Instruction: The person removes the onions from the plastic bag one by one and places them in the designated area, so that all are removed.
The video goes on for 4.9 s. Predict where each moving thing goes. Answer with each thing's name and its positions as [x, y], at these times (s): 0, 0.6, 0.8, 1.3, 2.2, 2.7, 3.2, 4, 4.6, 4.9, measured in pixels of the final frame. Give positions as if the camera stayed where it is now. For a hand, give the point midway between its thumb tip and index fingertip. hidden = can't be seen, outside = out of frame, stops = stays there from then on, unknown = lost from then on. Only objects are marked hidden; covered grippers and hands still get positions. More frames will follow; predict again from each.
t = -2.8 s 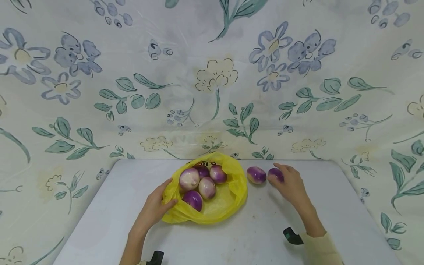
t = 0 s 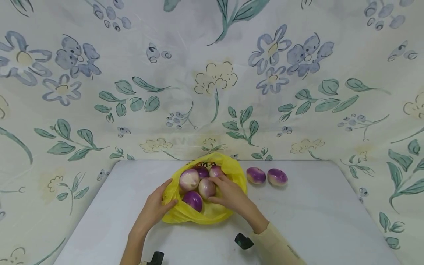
purple and white onion: [207, 188] [207, 189] [207, 190] [208, 191] [211, 194] [213, 194] [216, 192] [222, 192] [228, 192] [232, 191]
right hand: [197, 188] [193, 187] [193, 188] [194, 190] [197, 193] [199, 193] [202, 190] [208, 190] [214, 190] [219, 189]

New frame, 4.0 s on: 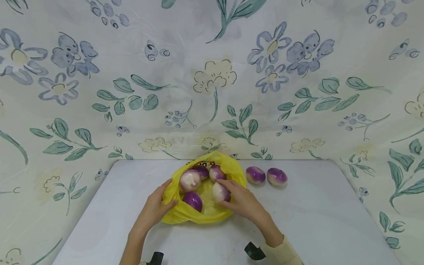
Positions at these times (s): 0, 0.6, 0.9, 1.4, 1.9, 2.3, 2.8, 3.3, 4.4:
purple and white onion: [221, 192] [227, 192] [232, 191] [242, 189] [250, 188] [256, 187] [265, 184] [273, 182] [295, 178]
right hand: [207, 190] [213, 189] [218, 189] [229, 187] [236, 185] [243, 185] [252, 183] [260, 181] [282, 176]

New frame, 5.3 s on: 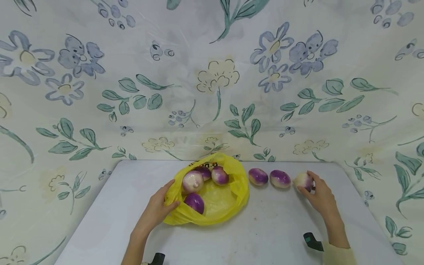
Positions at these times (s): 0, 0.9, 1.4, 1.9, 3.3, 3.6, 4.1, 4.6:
purple and white onion: [304, 183] [302, 181] [299, 181] [298, 177] stops
right hand: [292, 179] [289, 178] [288, 179] [288, 179] [284, 176] [278, 176] [270, 178] [257, 183]

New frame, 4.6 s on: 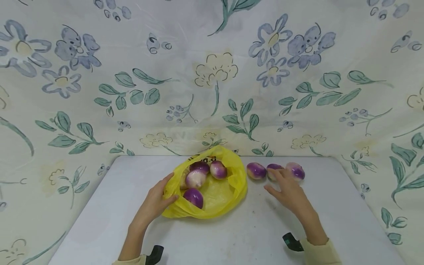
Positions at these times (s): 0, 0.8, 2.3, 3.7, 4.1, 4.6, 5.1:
right hand: [255, 178] [237, 183] [197, 186] [188, 179] stops

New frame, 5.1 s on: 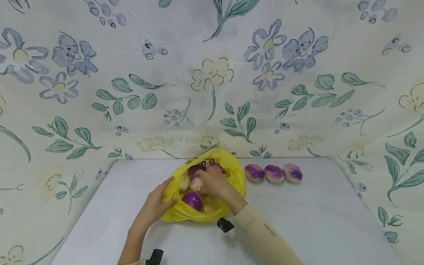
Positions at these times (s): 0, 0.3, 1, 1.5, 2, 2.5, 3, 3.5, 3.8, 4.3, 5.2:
large pale purple onion: [199, 183] [200, 184] [201, 184] [204, 184] [209, 183] [216, 182] [225, 181] [239, 179] [252, 177] [266, 175] [290, 170]
right hand: [186, 183] [187, 184] [188, 183] [190, 183] [196, 181] [203, 180] [214, 180] [228, 180] [242, 177] [257, 174] [280, 168]

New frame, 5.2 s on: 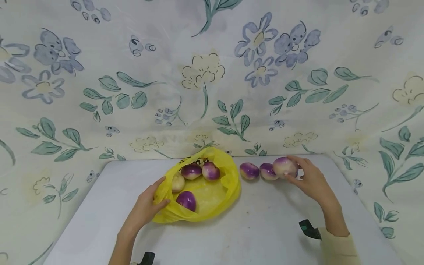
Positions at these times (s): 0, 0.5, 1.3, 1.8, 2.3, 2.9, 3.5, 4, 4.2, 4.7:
large pale purple onion: [285, 168] [301, 165] [311, 168] [310, 171] stops
right hand: [275, 166] [290, 162] [301, 164] [301, 167] [300, 169] [302, 168] [304, 171] [304, 173] [304, 174] [307, 171]

